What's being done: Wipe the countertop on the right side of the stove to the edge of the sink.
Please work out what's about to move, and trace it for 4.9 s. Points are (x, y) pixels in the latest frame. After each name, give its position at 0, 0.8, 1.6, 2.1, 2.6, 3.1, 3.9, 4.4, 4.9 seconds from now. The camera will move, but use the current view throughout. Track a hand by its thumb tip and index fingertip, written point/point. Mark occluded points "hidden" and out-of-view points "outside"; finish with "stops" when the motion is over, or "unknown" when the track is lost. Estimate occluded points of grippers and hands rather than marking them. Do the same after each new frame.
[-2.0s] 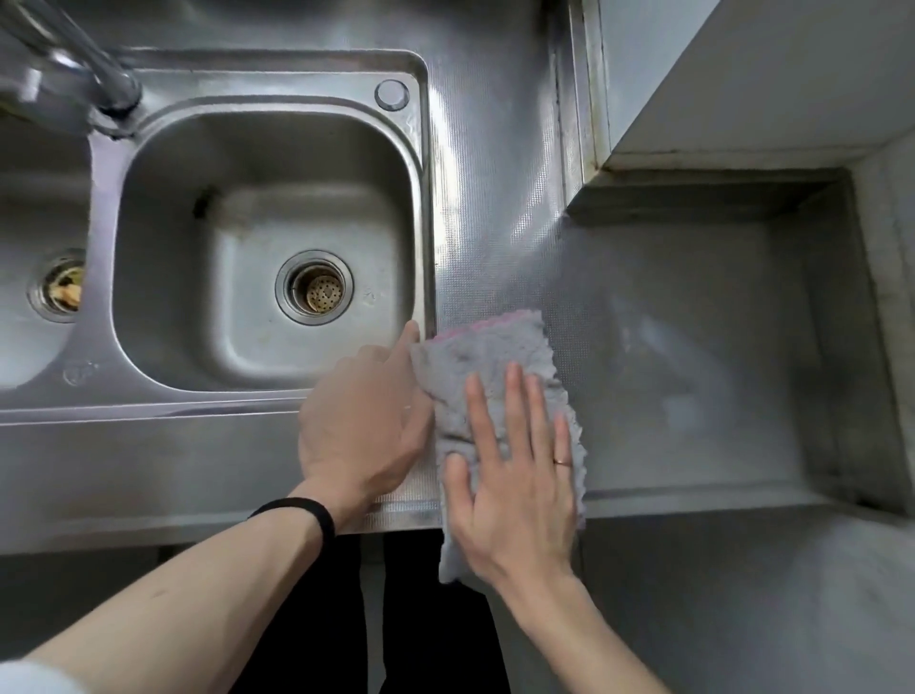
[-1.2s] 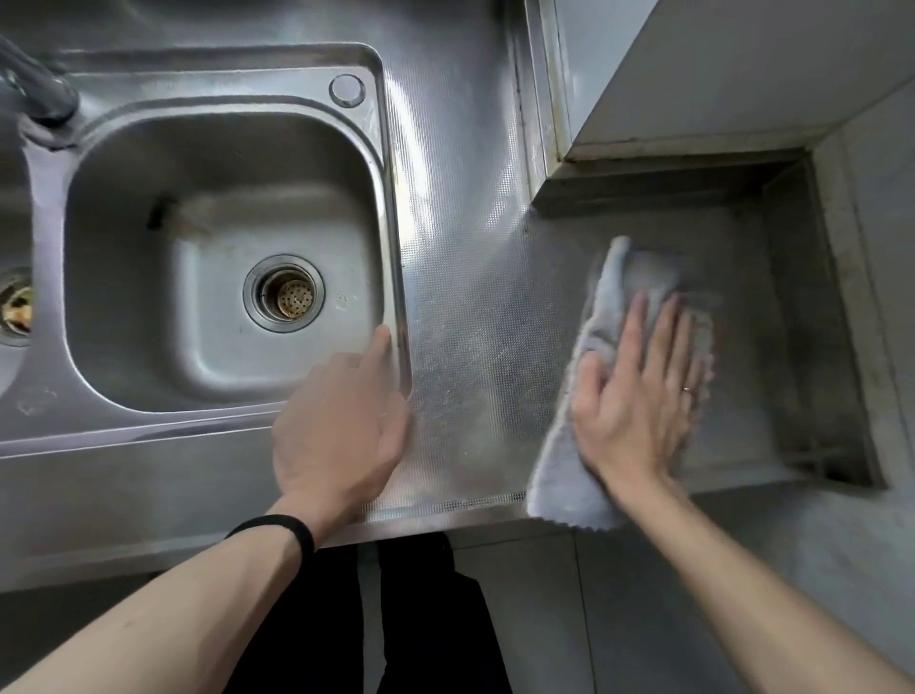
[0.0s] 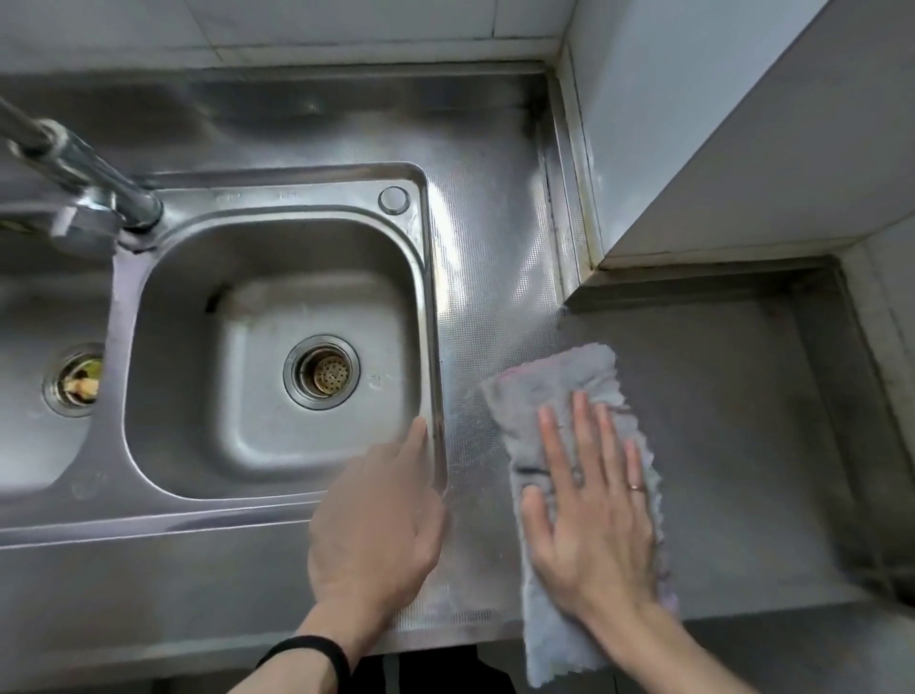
gray rag with pink trim: (575, 501) (497, 354) (492, 248) (463, 241) (487, 333) (490, 205) (733, 435) (542, 513) (542, 512)
left hand: (436, 489)/(418, 425) (426, 481)/(415, 416) (430, 316)/(401, 286) (442, 316)/(409, 300) (454, 391)/(422, 387) (451, 388)/(422, 387) (453, 391)/(431, 415) (439, 401)/(417, 392) (332, 464)/(335, 452)
right hand: (531, 482)/(556, 404) (462, 325)/(479, 261) (464, 212)/(476, 158) (429, 231)/(417, 215) (446, 353)/(428, 328) (446, 177)/(446, 129) (709, 407)/(717, 356) (505, 566)/(499, 474) (511, 563)/(509, 471)

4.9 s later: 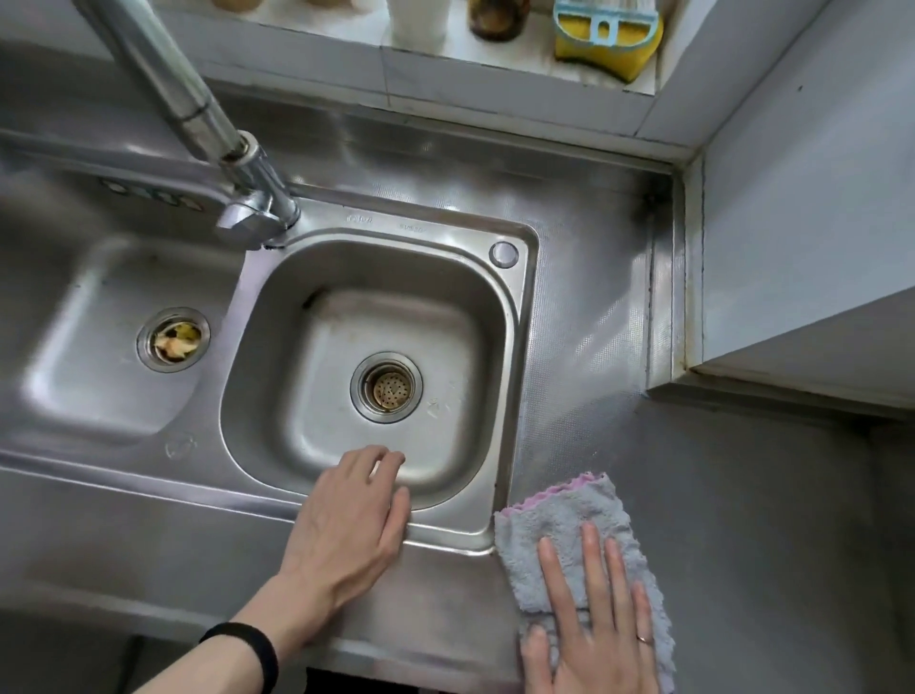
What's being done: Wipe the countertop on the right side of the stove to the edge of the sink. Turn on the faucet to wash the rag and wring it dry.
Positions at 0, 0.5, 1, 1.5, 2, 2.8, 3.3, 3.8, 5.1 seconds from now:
gray rag with pink trim: (583, 587) (335, 582) (524, 616) (282, 580) (219, 535) (228, 355) (202, 354) stops
left hand: (401, 487)/(397, 473) (250, 488)/(254, 486) (247, 495)/(253, 492) (209, 486)/(228, 466) (123, 470)/(145, 454) (124, 474)/(142, 456) stops
right hand: (545, 629)/(561, 538) (286, 621)/(318, 532) (476, 648)/(516, 579) (234, 626)/(254, 547) (165, 558)/(165, 482) (190, 362)/(217, 358) (191, 273)/(189, 286) (253, 224)/(240, 234) (291, 398)/(282, 406)

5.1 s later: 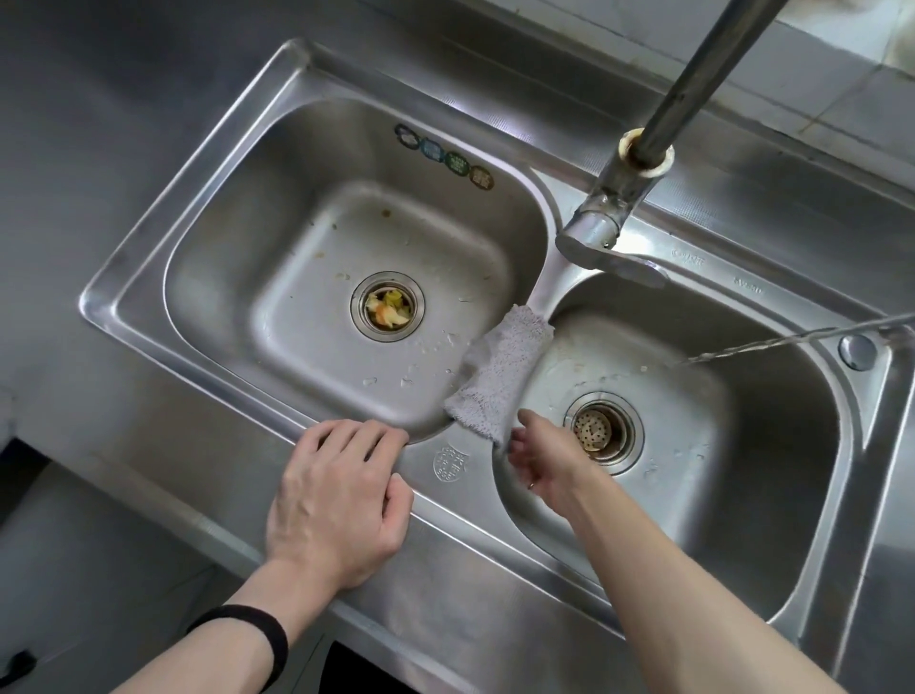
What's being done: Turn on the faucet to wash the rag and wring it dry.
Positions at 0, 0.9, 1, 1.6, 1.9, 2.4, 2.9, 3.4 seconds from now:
gray rag with pink trim: (499, 375) (556, 377) (569, 370) (612, 348) (716, 396) (805, 440) (628, 386) (624, 410)
left hand: (385, 481)/(389, 461) (388, 481)/(392, 457) (398, 472)/(407, 441) (594, 363)/(614, 382) (617, 340)/(642, 329) (661, 315)/(694, 317) (607, 358)/(629, 326) (644, 352)/(664, 364)
right hand: (515, 422)/(513, 433) (640, 350)/(632, 356) (657, 338)/(648, 341) (748, 329)/(739, 340) outside outside (686, 351)/(678, 352) (640, 363)/(597, 385)

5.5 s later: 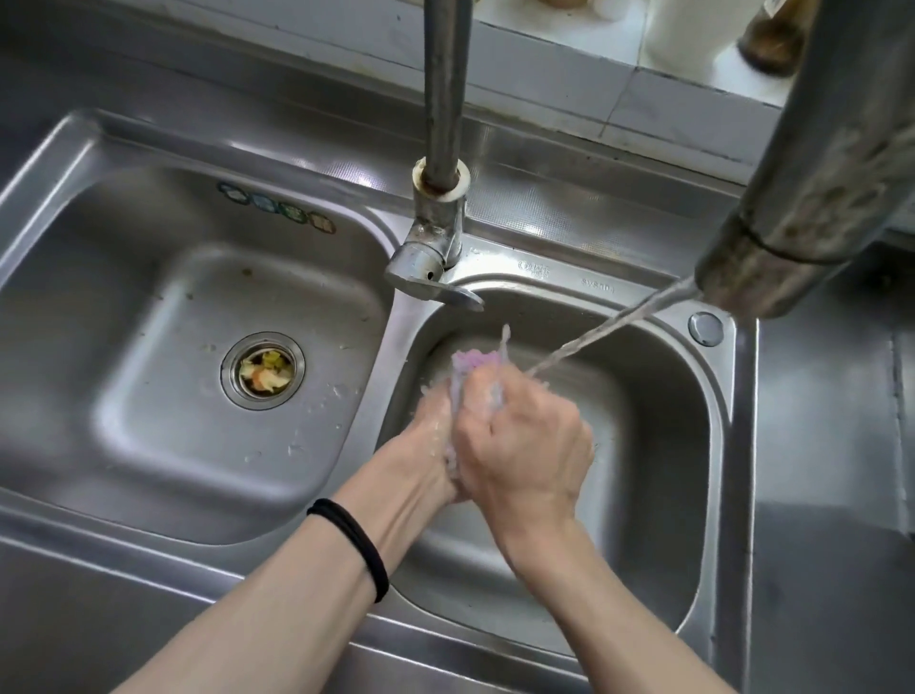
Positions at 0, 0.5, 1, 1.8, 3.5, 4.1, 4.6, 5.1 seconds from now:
gray rag with pink trim: hidden (472, 433) (514, 418) (514, 436) hidden (506, 418) (519, 443) (561, 447)

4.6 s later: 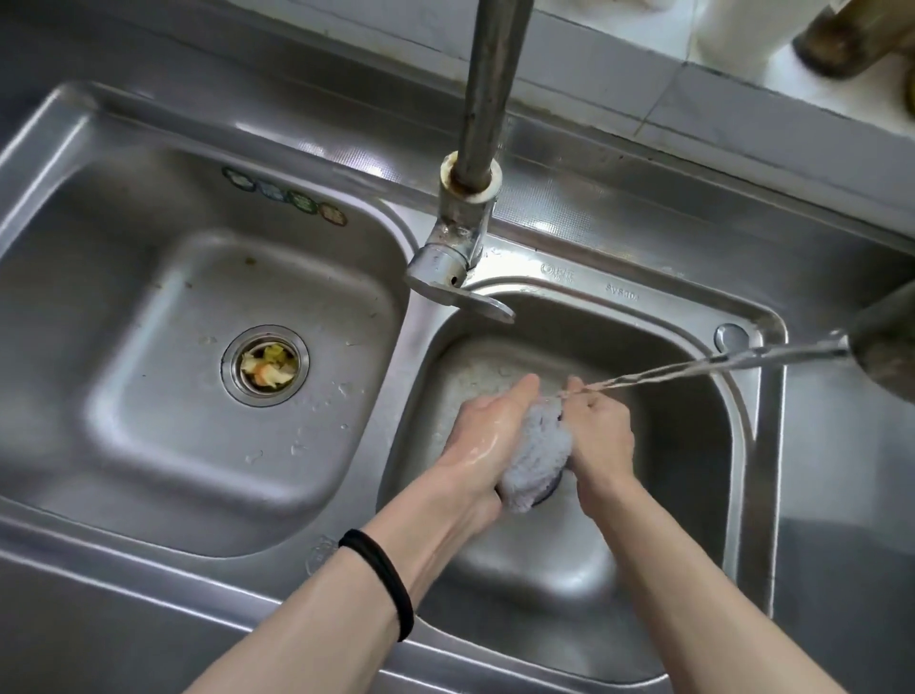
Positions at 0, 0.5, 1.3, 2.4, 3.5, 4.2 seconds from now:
gray rag with pink trim: (535, 454) (582, 462) (500, 402) (542, 424) (585, 413) (565, 455)
left hand: (539, 379)/(552, 402) (528, 408)/(556, 398) (441, 377)/(459, 367) (502, 311)/(510, 361) (544, 377)/(549, 383) (508, 426)/(519, 395)
right hand: (568, 386)/(547, 417) (602, 466)/(596, 447) (529, 426)/(530, 386) (572, 399)/(524, 375) (642, 382)/(587, 354) (599, 447)/(593, 418)

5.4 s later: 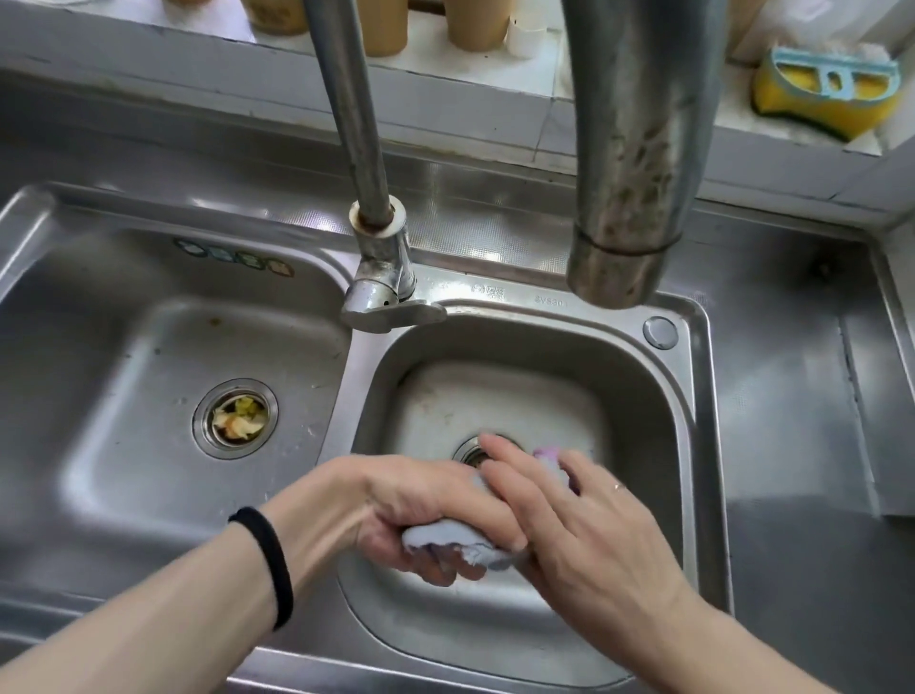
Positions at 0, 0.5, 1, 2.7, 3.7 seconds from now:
gray rag with pink trim: (479, 527) (496, 463) (487, 500) hidden (516, 429)
left hand: (518, 567)/(507, 558) (483, 467)/(470, 451) (446, 511)/(466, 487) (482, 430)/(466, 435) (509, 422)/(484, 425)
right hand: (532, 508)/(499, 460) (486, 467)/(516, 466) (474, 526)/(500, 566) (413, 524)/(460, 555) (456, 459)/(527, 487)

